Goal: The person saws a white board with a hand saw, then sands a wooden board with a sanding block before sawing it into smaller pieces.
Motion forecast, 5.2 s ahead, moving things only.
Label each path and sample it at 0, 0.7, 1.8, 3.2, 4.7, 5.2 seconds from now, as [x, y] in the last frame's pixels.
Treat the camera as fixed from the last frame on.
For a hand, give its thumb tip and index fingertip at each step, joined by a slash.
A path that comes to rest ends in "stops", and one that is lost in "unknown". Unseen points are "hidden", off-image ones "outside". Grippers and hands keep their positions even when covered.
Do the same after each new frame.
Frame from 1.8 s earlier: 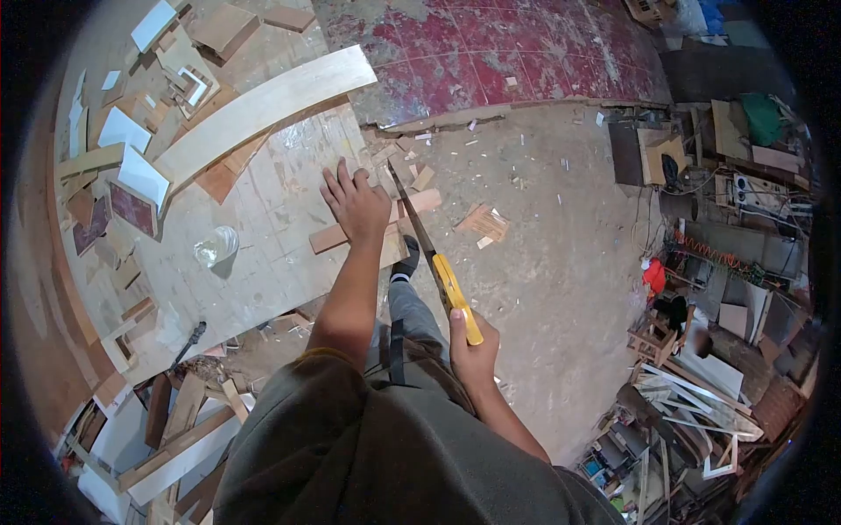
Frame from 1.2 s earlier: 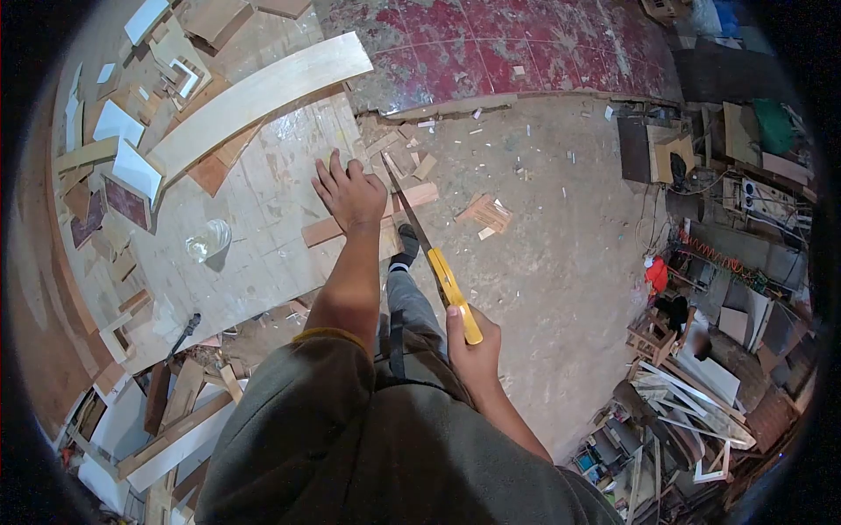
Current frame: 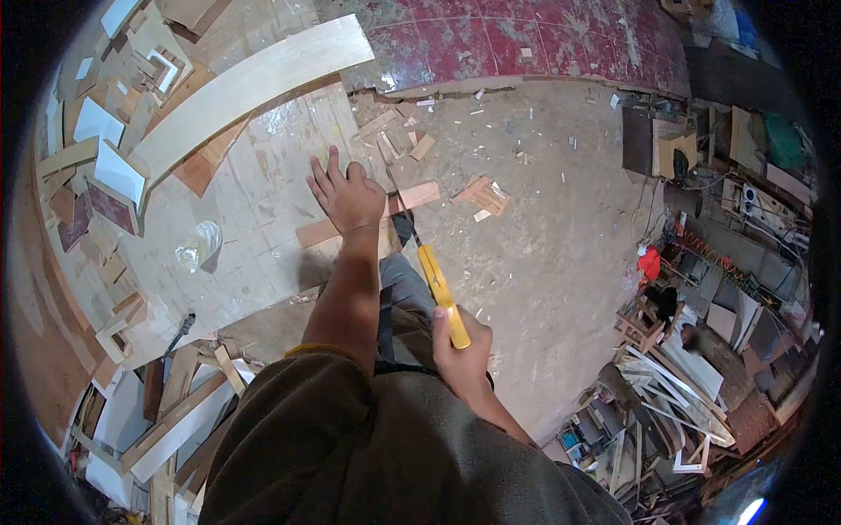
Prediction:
hand saw with yellow handle: [420, 247] [424, 252] [442, 310] [424, 223] [409, 211] [407, 209]
short reddish-brown wooden strip: [369, 213] [370, 213] [370, 216] [352, 226] [369, 212] [369, 211]
left hand: [361, 177]/[360, 172] [359, 178]/[360, 173] [358, 179]/[358, 174] [393, 208]/[386, 197] [358, 165]/[344, 156] [353, 171]/[345, 158]
right hand: [437, 310]/[441, 327] [438, 319]/[443, 335] [465, 381]/[463, 394] [449, 268]/[444, 282] [421, 251]/[419, 266] [419, 253]/[415, 265]

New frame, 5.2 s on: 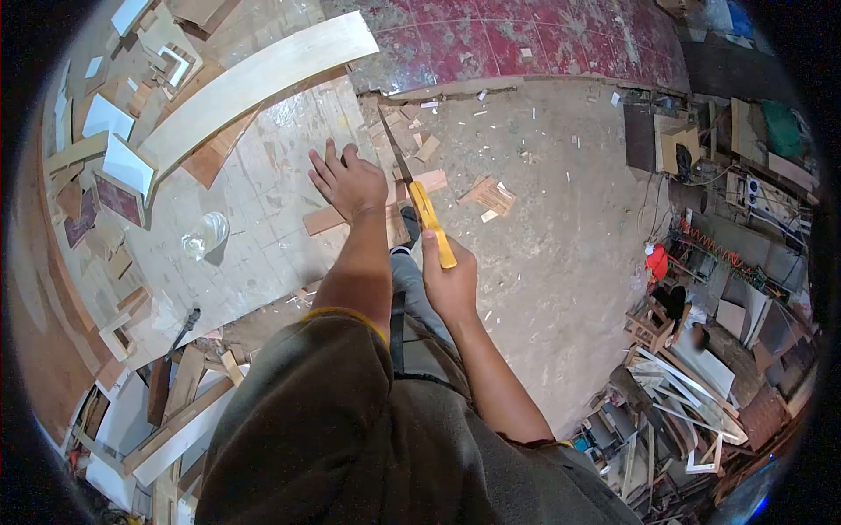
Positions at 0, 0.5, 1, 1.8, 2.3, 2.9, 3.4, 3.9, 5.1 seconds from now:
hand saw with yellow handle: [414, 189] [500, 257] [447, 215] [434, 205] [429, 203] [422, 203] [430, 222] [457, 265] [433, 228]
left hand: [360, 160]/[352, 148] [360, 162]/[355, 148] [394, 170]/[387, 173] [374, 166]/[366, 140] [376, 168]/[371, 145] [370, 157]/[360, 141] [366, 160]/[361, 141] [371, 164]/[368, 147] [369, 166]/[369, 150]
right hand: [427, 231]/[423, 246] [519, 344]/[503, 360] [471, 266]/[461, 280] [457, 253]/[455, 269] [455, 255]/[451, 262] [439, 252]/[440, 268] [446, 281]/[448, 299] [488, 330]/[482, 347] [451, 289]/[451, 307]

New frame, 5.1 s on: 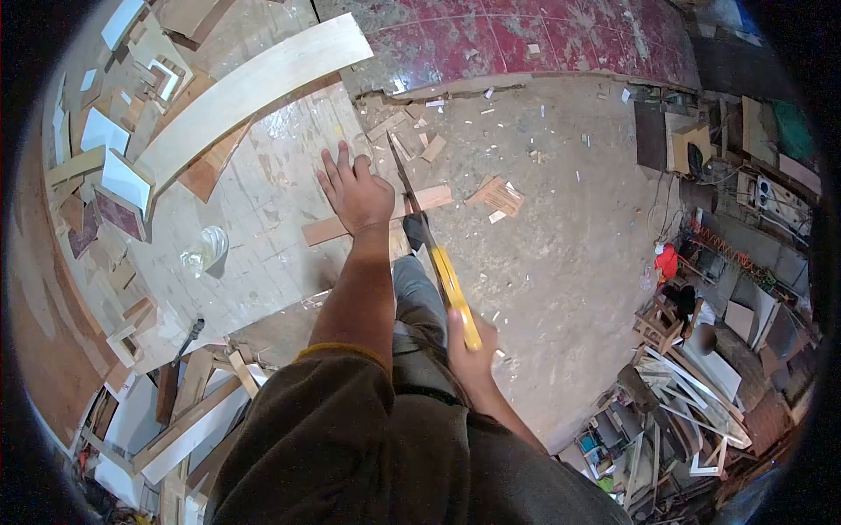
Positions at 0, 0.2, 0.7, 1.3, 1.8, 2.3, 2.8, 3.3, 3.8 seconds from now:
hand saw with yellow handle: [432, 247] [439, 256] [431, 250] [439, 272] [440, 261] [433, 251] [441, 262] [433, 251] [440, 254]
right hand: [450, 312]/[450, 328] [460, 323]/[457, 336] [449, 314]/[448, 334] [457, 342]/[459, 360] [458, 330]/[459, 344] [449, 316]/[455, 329] [462, 333]/[467, 346] [454, 320]/[458, 329] [463, 314]/[467, 330]

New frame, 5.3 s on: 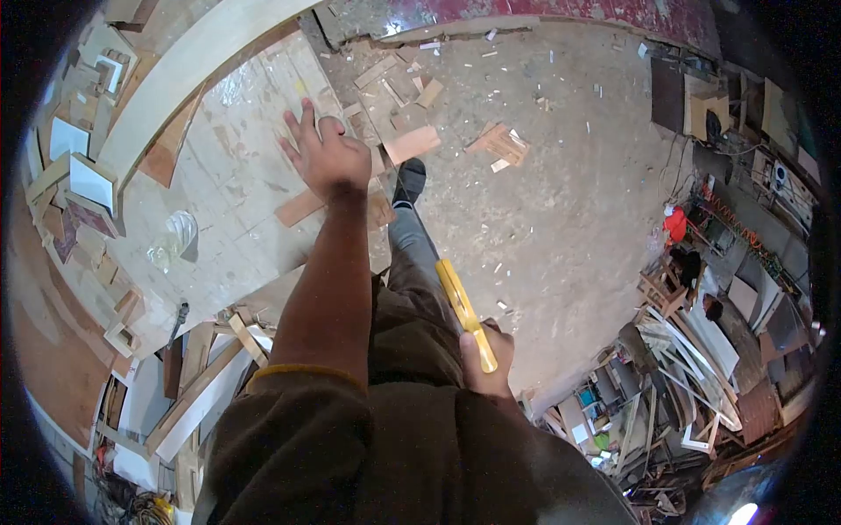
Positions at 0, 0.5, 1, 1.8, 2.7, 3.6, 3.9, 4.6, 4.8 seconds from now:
hand saw with yellow handle: [434, 251] [418, 226] [429, 229] [437, 246] [419, 211] [406, 181] [404, 183] [402, 173] [422, 212]
left hand: [333, 142]/[335, 130] [336, 139]/[337, 129] [335, 133]/[338, 125] [339, 140]/[342, 131] [340, 138]/[343, 131] [343, 121]/[343, 110] [331, 115]/[317, 104] [328, 125]/[318, 103] [330, 128]/[322, 104]
right hand: [454, 326]/[458, 336] [438, 307]/[443, 316] [457, 304]/[462, 323] [460, 319]/[462, 333] [440, 274]/[441, 294] [428, 248]/[433, 268] [428, 246]/[430, 264] [425, 247]/[428, 264] [449, 294]/[449, 313]

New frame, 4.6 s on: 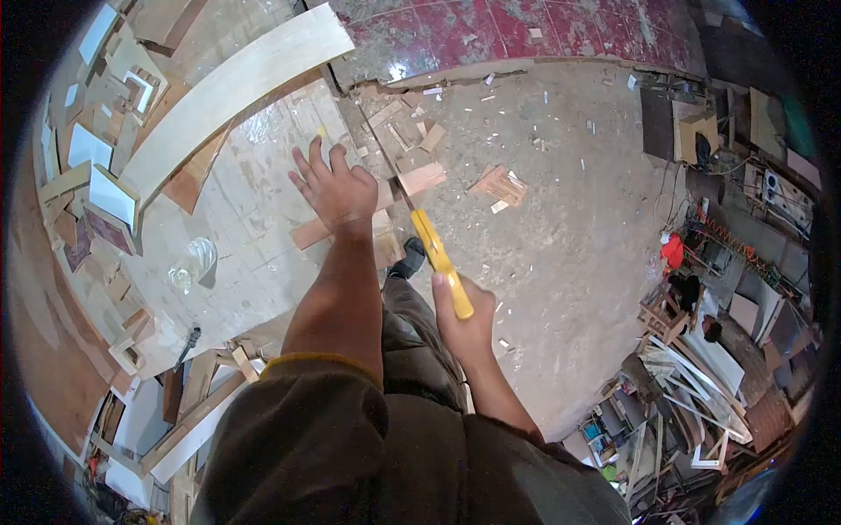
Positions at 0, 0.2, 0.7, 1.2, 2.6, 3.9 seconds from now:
hand saw with yellow handle: [415, 214] [432, 249] [430, 245] [423, 222] [434, 270] [448, 259]
right hand: [435, 279]/[437, 294] [456, 319]/[456, 337] [455, 311]/[455, 333] [446, 285]/[447, 304] [449, 338]/[457, 349] [470, 334]/[481, 331]

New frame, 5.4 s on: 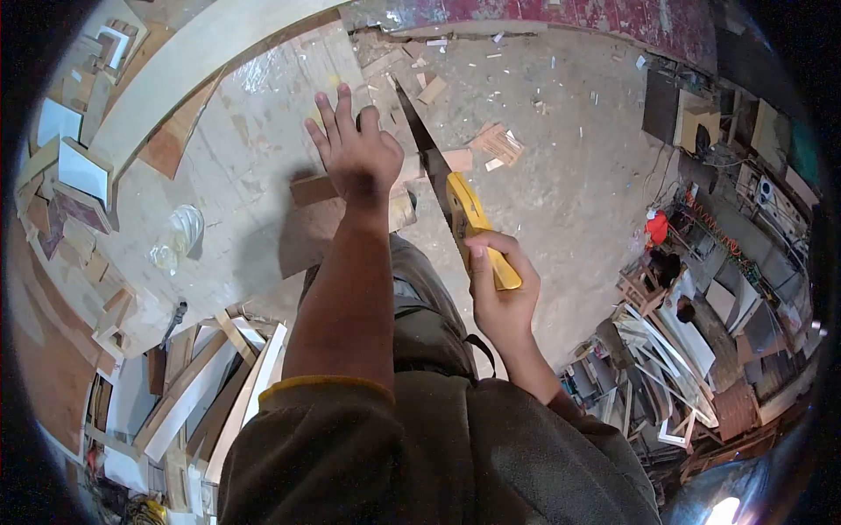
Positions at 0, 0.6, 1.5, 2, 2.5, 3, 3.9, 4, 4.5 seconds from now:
hand saw with yellow handle: [447, 184] [453, 190] [450, 183] [460, 207] [459, 206] [459, 209] [457, 199] stops
left hand: [373, 137]/[371, 118] [365, 118]/[361, 104] [363, 118]/[358, 95] [363, 120]/[359, 97] [362, 118]/[356, 94] [365, 117]/[360, 91] [367, 119]/[363, 98] [368, 121]/[364, 101] [373, 115]/[367, 100]
right hand: [472, 255]/[468, 247] [466, 238]/[461, 226] [465, 257]/[464, 245] [473, 280]/[472, 270] [476, 280]/[474, 270] [476, 288]/[478, 275] [465, 268]/[477, 239] [469, 273]/[475, 246] [471, 264]/[477, 243]

